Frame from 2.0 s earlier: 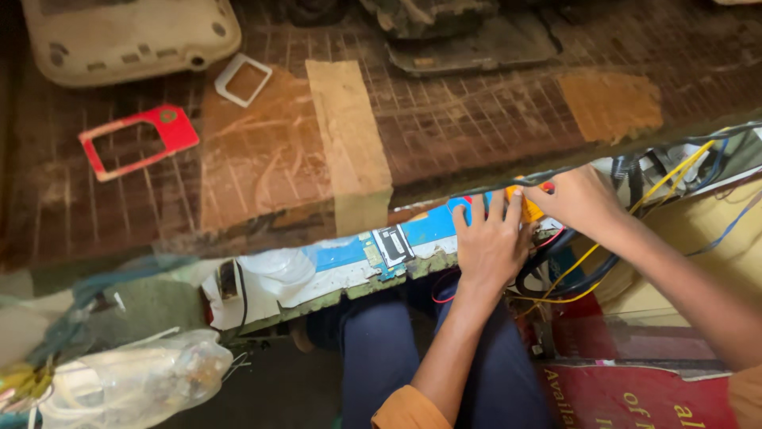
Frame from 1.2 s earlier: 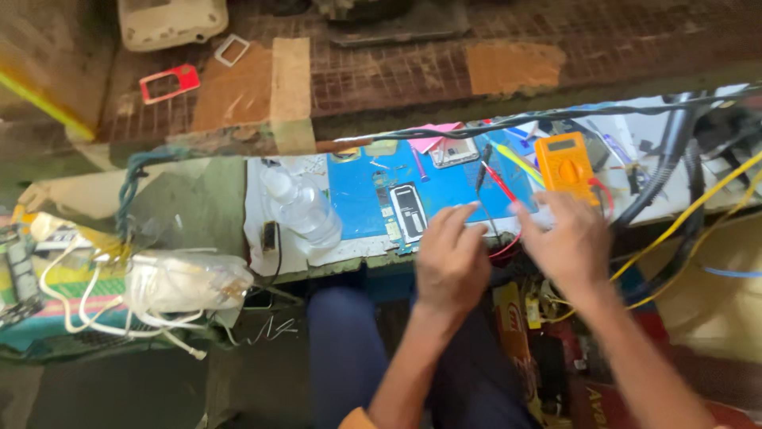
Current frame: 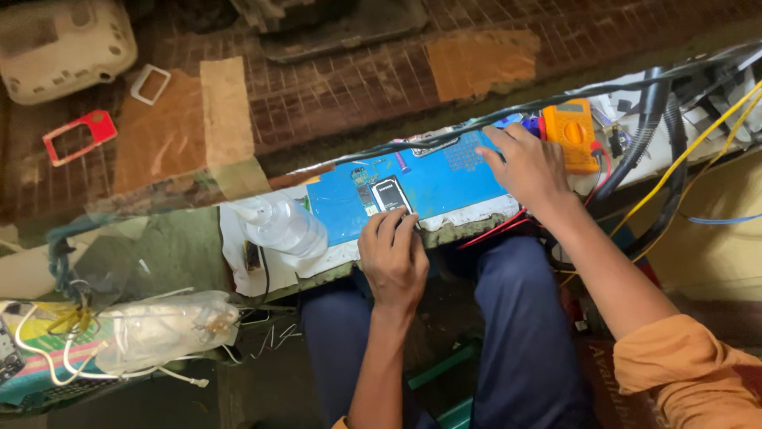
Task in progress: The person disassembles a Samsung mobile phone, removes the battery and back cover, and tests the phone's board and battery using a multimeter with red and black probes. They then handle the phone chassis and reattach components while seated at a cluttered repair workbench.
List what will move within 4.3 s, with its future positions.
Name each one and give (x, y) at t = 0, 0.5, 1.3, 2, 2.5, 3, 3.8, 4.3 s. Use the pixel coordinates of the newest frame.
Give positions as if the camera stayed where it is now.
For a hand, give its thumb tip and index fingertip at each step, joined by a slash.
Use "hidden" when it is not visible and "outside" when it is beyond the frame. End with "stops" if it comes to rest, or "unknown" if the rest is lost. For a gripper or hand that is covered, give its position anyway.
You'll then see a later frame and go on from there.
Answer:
phone chassis with rectangular cutout: hidden hidden hidden hidden (499, 215) (491, 253) (473, 255) (466, 255)
left hand: (411, 233)/(413, 216) (409, 229)/(410, 210) (406, 225)/(406, 205) (404, 222)/(404, 204) (484, 243)/(469, 206) (482, 264)/(485, 247) (460, 265)/(470, 247) (439, 258)/(463, 244)
right hand: (471, 145)/(478, 123) (496, 107)/(504, 89) (460, 103)/(473, 56) (516, 86)/(517, 70) (566, 241)/(550, 227) (519, 307)/(522, 285) (506, 304)/(512, 284) (501, 304)/(506, 285)

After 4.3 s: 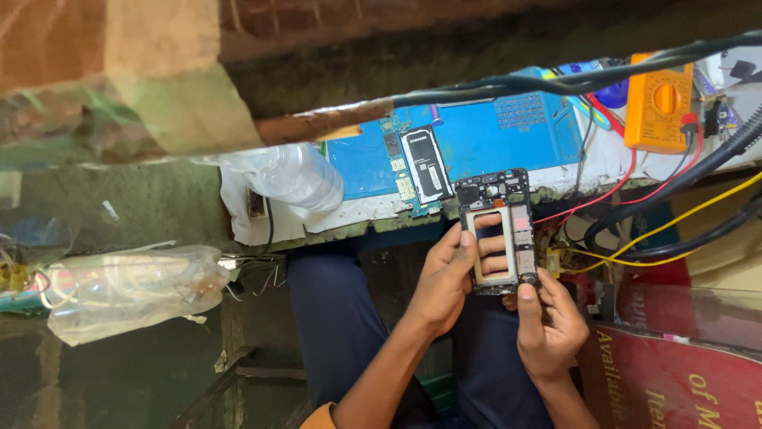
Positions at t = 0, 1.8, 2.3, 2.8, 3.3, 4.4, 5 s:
phone chassis with rectangular cutout: outside outside outside outside outside (425, 259) (433, 265)
blue phone circuit board with black Samsung battery: (420, 164) (420, 164) (420, 164) (420, 164) (420, 164) (418, 152) (411, 141)
left hand: (467, 232)/(497, 218) (46, 348)/(53, 357) (6, 208)/outside outside outside/(306, 395) (399, 236)/(412, 232) (406, 242)/(419, 237)
right hand: (525, 289)/(533, 268) (502, 242)/(505, 230) (470, 281)/(469, 272) (459, 233)/(465, 215) (459, 243)/(460, 229) (403, 169)/(432, 142) (407, 162)/(428, 143)

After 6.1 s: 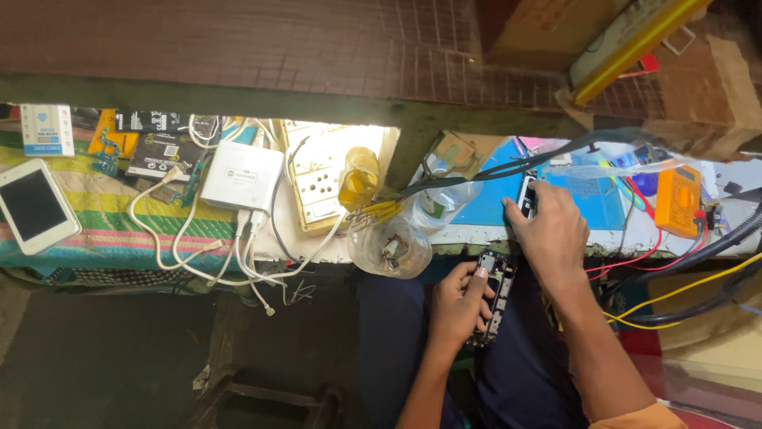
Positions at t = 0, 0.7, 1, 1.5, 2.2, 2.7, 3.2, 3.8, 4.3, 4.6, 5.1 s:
phone chassis with rectangular cutout: (491, 298) (494, 298) (488, 297) (532, 311) (534, 313) (525, 307) (521, 306) (520, 315) (543, 333) (543, 334) (544, 339)
blue phone circuit board with black Samsung battery: (526, 194) (543, 194) (549, 207) (542, 316) (548, 342) (541, 340) (539, 339) (556, 355) (540, 355) stops
left hand: (484, 271)/(490, 271) (489, 274)/(496, 273) (481, 272)/(481, 253) (537, 313)/(542, 309) (547, 333)/(531, 348) (545, 329)/(521, 346) (545, 328)/(519, 345) (516, 309)/(507, 274) (528, 318)/(535, 305) (523, 317)/(535, 306) (540, 327)/(538, 308)
right hand: (507, 203)/(534, 183) (528, 187)/(541, 174) (556, 204)/(554, 191) (561, 334)/(560, 315) (569, 351)/(571, 334) (563, 345)/(567, 323) (559, 342)/(558, 325) (570, 352)/(575, 330) (557, 356)/(569, 335) stops

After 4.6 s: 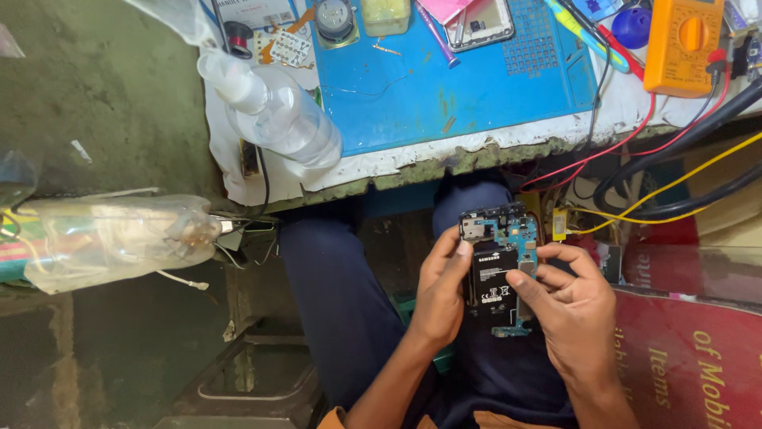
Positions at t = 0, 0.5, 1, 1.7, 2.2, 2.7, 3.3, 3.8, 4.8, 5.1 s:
phone chassis with rectangular cutout: (492, 260) (495, 266) (493, 265) (492, 267) (495, 271) (494, 270) (490, 260) (501, 252) (506, 248) (511, 252)
blue phone circuit board with black Samsung battery: (500, 278) (501, 276) (498, 275) (495, 273) (498, 279) (496, 276) (491, 264) (502, 257) (507, 253) (511, 256)
left hand: (465, 244)/(484, 227) (487, 253)/(490, 228) (487, 256)/(485, 226) (482, 251)/(484, 232) (486, 260)/(484, 233) (489, 262)/(481, 228) (501, 281)/(440, 203) (500, 321)/(452, 207) (495, 280)/(463, 209) (501, 280)/(476, 215)
right hand: (517, 279)/(536, 250) (515, 276)/(534, 249) (509, 275)/(530, 247) (519, 267)/(531, 242) (528, 268)/(533, 248) (526, 268)/(533, 246) (507, 331)/(527, 297) (519, 324)/(537, 302) (512, 327)/(526, 310) (533, 309)/(556, 265)

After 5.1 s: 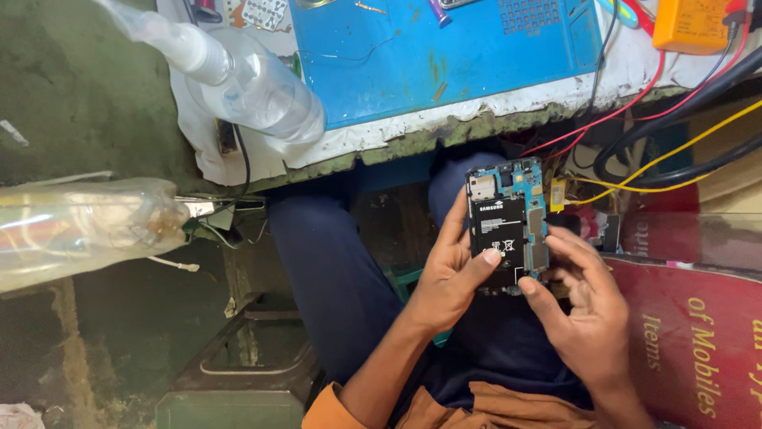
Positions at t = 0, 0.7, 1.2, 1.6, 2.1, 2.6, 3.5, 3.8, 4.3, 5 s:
phone chassis with rectangular cutout: (506, 225) (511, 239) (513, 248) (513, 245) (512, 244) (512, 243) (542, 266) (542, 269) (536, 268) (539, 262)
blue phone circuit board with black Samsung battery: (506, 229) (509, 243) (511, 251) (512, 248) (511, 248) (511, 247) (540, 270) (539, 272) (533, 271) (536, 265)
left hand: (495, 254)/(470, 188) (505, 259)/(484, 201) (517, 267)/(491, 208) (499, 246)/(496, 211) (499, 249)/(496, 210) (500, 251)/(497, 212) (517, 282)/(527, 244) (518, 284)/(526, 246) (507, 265)/(522, 242) (515, 278)/(526, 237)
right hand: (528, 282)/(552, 237) (537, 278)/(554, 250) (537, 278)/(547, 247) (537, 270)/(543, 244) (539, 267)/(545, 239) (518, 279)/(529, 234) (546, 279)/(551, 250) (548, 279)/(550, 249) (547, 268)/(544, 240) (553, 257)/(548, 235)

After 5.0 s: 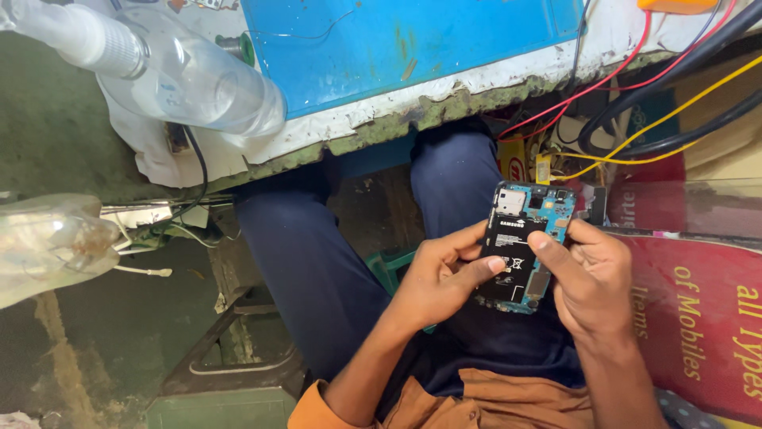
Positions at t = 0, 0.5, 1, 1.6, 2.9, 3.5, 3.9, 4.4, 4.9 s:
phone chassis with rectangular cutout: (524, 245) (486, 269) (470, 258) (457, 240) (471, 215) (477, 213) (467, 205) (468, 208) (453, 204)
blue phone circuit board with black Samsung battery: (522, 249) (485, 272) (470, 262) (458, 245) (471, 219) (477, 217) (467, 209) (468, 213) (453, 208)
left hand: (500, 264)/(510, 220) (469, 222)/(481, 214) (449, 210)/(460, 206) (448, 205)/(450, 199) (477, 247)/(457, 188) (481, 247)/(457, 194) (472, 238)/(447, 192) (473, 240)/(445, 195) (461, 232)/(424, 192)
right hand: (538, 240)/(532, 217) (501, 261)/(491, 240) (493, 268)/(484, 256) (494, 289)/(482, 257) (502, 283)/(503, 238) (518, 272)/(516, 239) (508, 267)/(506, 233) (513, 264)/(513, 233) (501, 268)/(517, 252)

